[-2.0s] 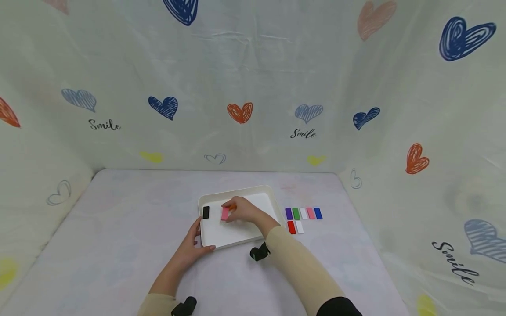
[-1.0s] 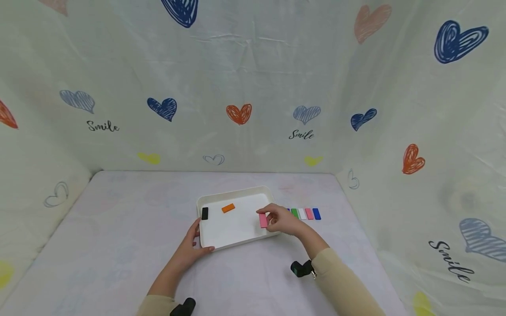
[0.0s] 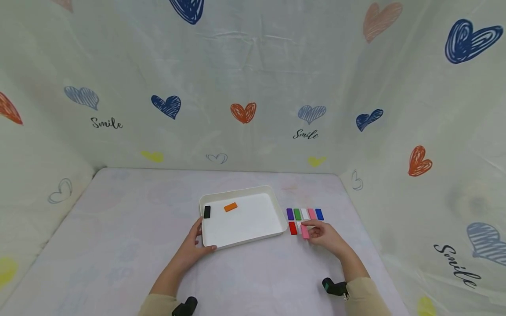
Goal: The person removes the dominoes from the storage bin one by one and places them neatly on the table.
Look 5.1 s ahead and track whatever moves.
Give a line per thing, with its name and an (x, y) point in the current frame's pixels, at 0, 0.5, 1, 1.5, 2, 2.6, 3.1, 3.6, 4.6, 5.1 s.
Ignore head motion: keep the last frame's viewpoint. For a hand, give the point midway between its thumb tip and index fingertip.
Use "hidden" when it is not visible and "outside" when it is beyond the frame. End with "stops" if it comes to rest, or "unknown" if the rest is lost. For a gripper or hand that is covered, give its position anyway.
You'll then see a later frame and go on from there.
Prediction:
right hand: (303, 234) (311, 234) (309, 234) (308, 233) (307, 232) (307, 231) (307, 231) (305, 223) (238, 216) (225, 214)

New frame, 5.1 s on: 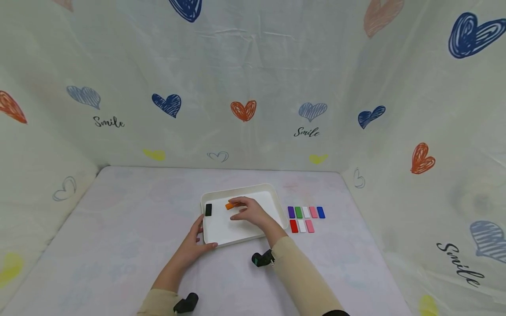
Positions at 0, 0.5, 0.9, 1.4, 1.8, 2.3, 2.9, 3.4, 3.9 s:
orange domino: (231, 205) (231, 206) (229, 209) (229, 211) (229, 214) (227, 216) (227, 217) (232, 207) (239, 211)

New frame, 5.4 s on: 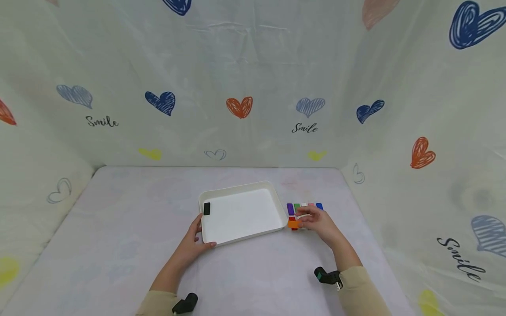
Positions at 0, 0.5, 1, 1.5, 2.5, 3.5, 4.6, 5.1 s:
orange domino: (294, 225) (308, 222) (319, 221) stops
right hand: (295, 219) (312, 220) (323, 222) (324, 222) (319, 226) (318, 225) (318, 226) (304, 219)

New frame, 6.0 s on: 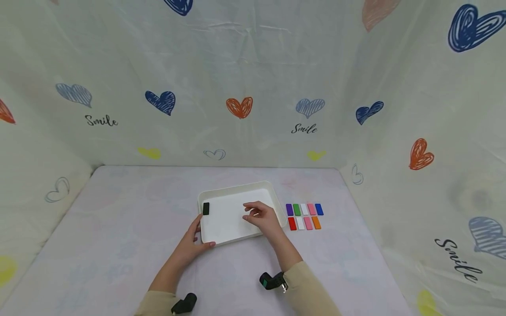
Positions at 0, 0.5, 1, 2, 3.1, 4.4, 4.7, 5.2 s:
black domino: (206, 209) (206, 209) (206, 209) (206, 209) (210, 211) (251, 211) (268, 215) (293, 220)
right hand: (241, 213) (220, 208) (210, 209) (203, 212) (206, 213) (247, 214) (265, 217) (290, 222)

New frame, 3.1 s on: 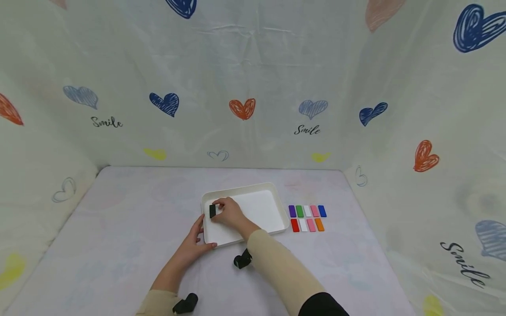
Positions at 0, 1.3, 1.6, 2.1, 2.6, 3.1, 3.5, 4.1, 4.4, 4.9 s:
black domino: (213, 212) (253, 212) (270, 216) (296, 221) (321, 223) (327, 225) stops
right hand: (208, 213) (249, 215) (267, 219) (293, 223) (319, 225) (326, 227) stops

